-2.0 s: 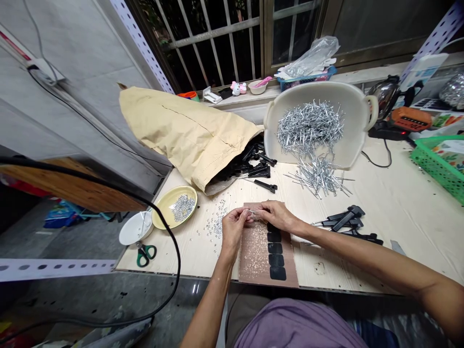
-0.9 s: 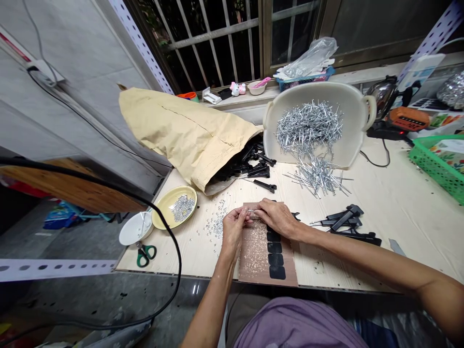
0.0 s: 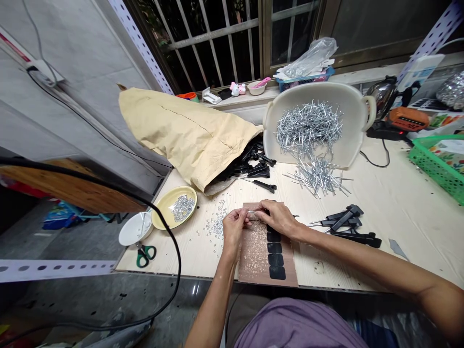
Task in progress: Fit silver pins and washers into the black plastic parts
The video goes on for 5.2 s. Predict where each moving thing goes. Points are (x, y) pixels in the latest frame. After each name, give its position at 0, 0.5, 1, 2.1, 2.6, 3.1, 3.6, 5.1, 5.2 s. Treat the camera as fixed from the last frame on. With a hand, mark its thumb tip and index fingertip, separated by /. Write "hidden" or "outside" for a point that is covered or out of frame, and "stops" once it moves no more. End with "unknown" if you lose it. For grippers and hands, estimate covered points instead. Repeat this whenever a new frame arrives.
black plastic part with silver pin: (268, 213) (270, 213) (270, 213) (271, 212) (272, 213) (272, 214) (278, 214) (300, 212) (301, 212)
right hand: (258, 212)/(259, 214) (256, 212)/(259, 214) (255, 211)/(258, 215) (256, 211)/(259, 213) (257, 212)/(260, 215) (258, 213)/(260, 217) (265, 213)/(266, 216) (288, 211)/(289, 213) (287, 210)/(289, 213)

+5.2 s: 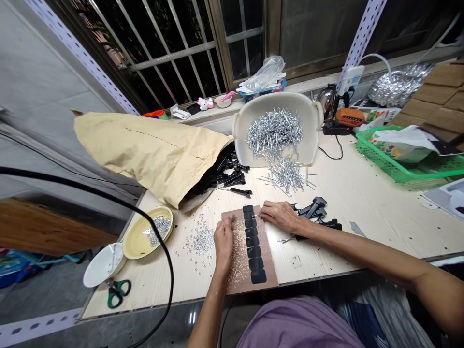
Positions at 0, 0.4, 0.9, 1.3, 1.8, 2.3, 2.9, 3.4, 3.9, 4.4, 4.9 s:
left hand: (229, 218)/(235, 217) (229, 220)/(234, 218) (228, 220)/(234, 218) (229, 221)/(233, 217) (251, 223)/(253, 219) (246, 219)/(249, 217) (236, 213)/(245, 213) (247, 222)/(251, 217) (249, 224)/(252, 228) (247, 219)/(246, 226) (246, 218)/(248, 218)
right hand: (261, 214)/(264, 216) (262, 221)/(263, 226) (262, 220)/(263, 227) (260, 222)/(264, 223) (261, 222)/(260, 223) (260, 219)/(262, 223) (260, 217)/(262, 221) (261, 219)/(266, 223) (261, 222)/(267, 227) (261, 222)/(265, 225) (261, 220)/(262, 221)

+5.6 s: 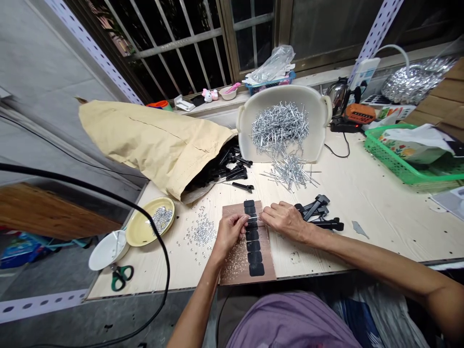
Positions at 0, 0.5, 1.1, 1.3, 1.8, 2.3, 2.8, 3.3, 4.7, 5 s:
black plastic part with silver pin: (274, 217) (274, 214) (274, 214) (274, 212) (276, 210) (277, 220) (274, 235) (274, 214) (274, 236) (281, 218)
left hand: (250, 216)/(251, 222) (247, 211)/(252, 214) (250, 210)/(255, 212) (249, 212)/(252, 208) (233, 215)/(230, 207) stops
right hand: (265, 215)/(268, 219) (262, 213)/(265, 215) (263, 211)/(265, 213) (264, 210)/(266, 211) (265, 209)/(270, 211) (266, 218)/(269, 222) (264, 221)/(268, 226) (263, 218)/(269, 219) (266, 227)/(269, 231) (271, 218)/(277, 220)

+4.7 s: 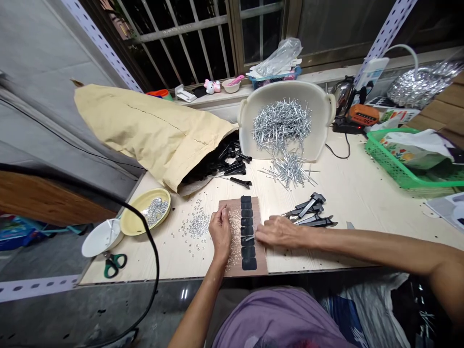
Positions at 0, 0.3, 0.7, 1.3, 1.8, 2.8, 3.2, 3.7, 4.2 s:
black plastic part with silver pin: (268, 231) (276, 214) (283, 215) hidden hidden hidden hidden hidden hidden
black plastic part with silver pin: (240, 182) (240, 182) (240, 182) (237, 183) (239, 179) (242, 207) (243, 206) (245, 207) (248, 208)
left hand: (226, 210)/(227, 204) (226, 209)/(228, 204) (226, 210)/(227, 204) (203, 210)/(203, 202) (205, 216)/(208, 217) (210, 209)/(212, 209) (218, 206)/(219, 204) (221, 205)/(222, 204) (224, 206)/(225, 205)
right hand: (261, 222)/(264, 227) (266, 213)/(272, 216) (274, 215)/(279, 220) (241, 185)/(246, 187) (231, 179)/(231, 179) (232, 208)/(223, 204) (233, 209)/(221, 204) (236, 208)/(231, 205) (237, 208)/(235, 209)

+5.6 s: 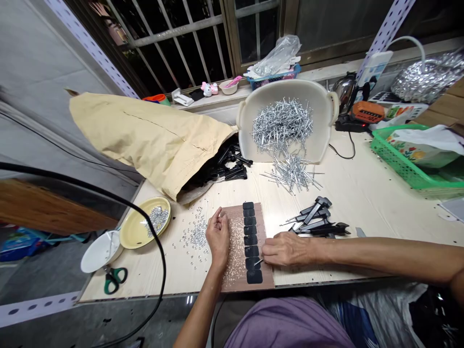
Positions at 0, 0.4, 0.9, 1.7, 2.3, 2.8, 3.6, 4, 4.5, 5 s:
black plastic part with silver pin: (275, 251) (275, 213) (273, 202) (279, 255) hidden hidden hidden hidden hidden hidden
bunch of assembled black plastic parts: (318, 220) (318, 220) (318, 220) (318, 220) (322, 216) (374, 209) hidden hidden hidden hidden
black plastic part with silver pin: hidden hidden hidden hidden hidden hidden hidden hidden (237, 177) (248, 181)
left hand: (227, 216)/(221, 208) (227, 216)/(222, 208) (228, 215)/(223, 208) (226, 216)/(221, 208) (341, 278)/(334, 261) (349, 273)/(344, 270) (386, 295)/(385, 263) (245, 232)/(245, 219) (201, 226)/(203, 219) (203, 228)/(207, 225)
right hand: (266, 237)/(266, 245) (264, 209)/(264, 215) (260, 206)/(261, 207) (269, 246)/(269, 248) (308, 232)/(297, 222) (346, 192)/(337, 188) (412, 246)/(395, 228) (244, 184)/(245, 188) (229, 184)/(227, 179) (238, 185)/(239, 184)

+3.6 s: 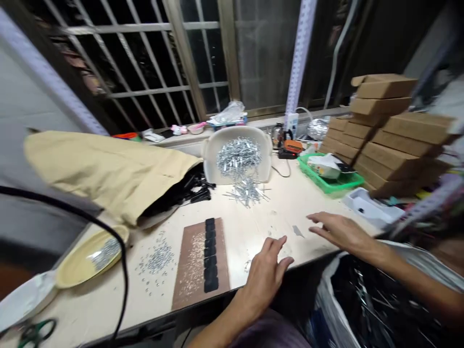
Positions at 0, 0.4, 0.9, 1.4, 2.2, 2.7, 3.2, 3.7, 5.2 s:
black plastic part with silver pin: hidden hidden (202, 200) (210, 202) (197, 231) (199, 231) (202, 233) (203, 234) (209, 231)
left hand: (291, 260)/(290, 239) (200, 241)/(202, 231) (161, 245)/(165, 240) (164, 250)/(169, 248) (177, 232)/(179, 234) (178, 232)/(182, 234) (184, 235)/(187, 234) (190, 233)/(192, 235) (186, 234)/(188, 234)
right hand: (313, 229)/(307, 219) (205, 204)/(207, 207) (195, 207)/(194, 203) (201, 206)/(203, 206) (188, 233)/(186, 233) (189, 232)/(191, 232) (194, 234)/(195, 235) (194, 235)/(196, 234) (200, 233)/(205, 241)

